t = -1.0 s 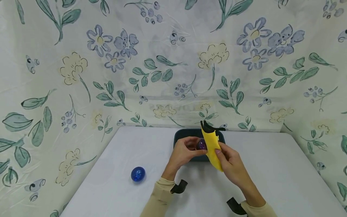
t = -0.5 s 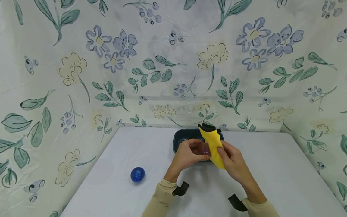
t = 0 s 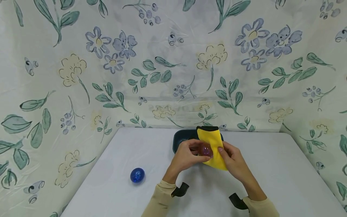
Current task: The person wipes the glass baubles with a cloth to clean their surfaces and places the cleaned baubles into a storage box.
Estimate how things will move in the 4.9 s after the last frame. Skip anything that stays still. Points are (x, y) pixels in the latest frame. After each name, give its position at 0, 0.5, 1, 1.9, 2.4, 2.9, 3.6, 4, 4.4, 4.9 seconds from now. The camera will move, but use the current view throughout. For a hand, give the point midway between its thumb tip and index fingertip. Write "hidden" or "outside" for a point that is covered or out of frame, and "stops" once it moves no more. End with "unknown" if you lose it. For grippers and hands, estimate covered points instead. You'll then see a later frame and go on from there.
purple glass bauble: (205, 150) (204, 146) (201, 140) (200, 144) (205, 149) (207, 150) (203, 142) (200, 139) (199, 139) (200, 144)
left hand: (198, 149) (196, 145) (192, 140) (193, 143) (200, 148) (200, 149) (194, 140) (191, 138) (189, 137) (192, 143)

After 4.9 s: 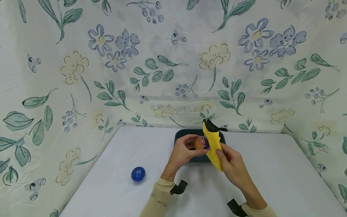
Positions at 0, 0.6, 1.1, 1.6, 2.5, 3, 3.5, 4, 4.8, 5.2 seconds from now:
purple glass bauble: (202, 143) (207, 148) (208, 151) (206, 145) (201, 140) (201, 142) (205, 146) (209, 149) (205, 142) (202, 139)
yellow cloth with black trim: (214, 145) (215, 145) (217, 146) (214, 148) (212, 149) (212, 146) (214, 145) (218, 147) (213, 151) (210, 152)
left hand: (194, 143) (200, 148) (201, 149) (197, 143) (192, 139) (194, 141) (199, 145) (201, 148) (196, 140) (193, 136)

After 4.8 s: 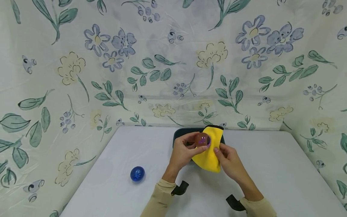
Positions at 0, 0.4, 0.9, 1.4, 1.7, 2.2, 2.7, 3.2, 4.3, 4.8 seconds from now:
purple glass bauble: (203, 140) (200, 138) (200, 141) (204, 146) (207, 150) (207, 148) (203, 142) (199, 138) (207, 149) (210, 149)
yellow cloth with black trim: (211, 149) (208, 150) (211, 146) (213, 143) (215, 144) (216, 145) (211, 149) (208, 149) (212, 141) (218, 144)
left hand: (194, 139) (191, 135) (192, 140) (198, 146) (200, 149) (199, 145) (194, 140) (189, 137) (200, 148) (202, 148)
right hand: (203, 146) (200, 148) (203, 145) (207, 144) (210, 142) (209, 143) (205, 144) (202, 146) (206, 144) (210, 142)

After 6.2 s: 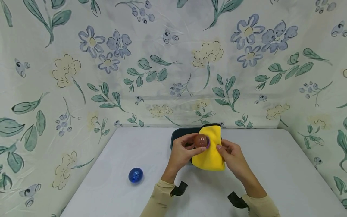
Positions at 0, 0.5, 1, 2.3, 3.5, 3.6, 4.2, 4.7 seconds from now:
purple glass bauble: (202, 142) (211, 140) (220, 136) (224, 139) stops
yellow cloth with black trim: (210, 149) (213, 148) (217, 147) (252, 131) (252, 129) (252, 129) (249, 130) (247, 131)
left hand: (193, 140) (192, 139) (193, 137) (200, 140) (203, 144) (203, 143) (197, 138) (170, 140)
right hand: (206, 142) (208, 142) (213, 140) (258, 127) (257, 124) (257, 124) (254, 125) (253, 125)

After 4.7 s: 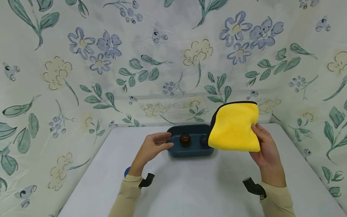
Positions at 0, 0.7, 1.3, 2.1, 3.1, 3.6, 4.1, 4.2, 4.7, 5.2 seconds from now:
blue glass bauble: (127, 172) (127, 172) (127, 172) (135, 176) (156, 158) (167, 149) (181, 143) (184, 143) (188, 144) (191, 145)
yellow cloth with black trim: (235, 127) (232, 128) (231, 128) (231, 128) (220, 133) (215, 135) (207, 140) (206, 140) (200, 145) (202, 144)
left hand: (163, 138) (122, 159) (122, 168) (129, 173) (150, 156) (161, 147) (175, 142) (177, 142) (182, 142) (187, 144)
right hand: (240, 122) (237, 123) (236, 124) (236, 124) (224, 126) (218, 128) (206, 132) (204, 132) (193, 139) (194, 139)

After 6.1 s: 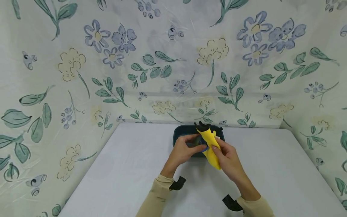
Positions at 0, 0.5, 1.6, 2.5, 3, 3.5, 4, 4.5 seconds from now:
blue glass bauble: (201, 143) (193, 136) (206, 144) (210, 150) (204, 145) (198, 140) (197, 137) (203, 140)
yellow cloth with black trim: (210, 145) (206, 149) (214, 147) (218, 144) (215, 144) (210, 146) (208, 147) (209, 150)
left hand: (194, 140) (186, 133) (198, 141) (203, 147) (197, 143) (191, 139) (188, 135) (194, 138)
right hand: (201, 141) (199, 143) (206, 140) (211, 137) (207, 138) (201, 141) stops

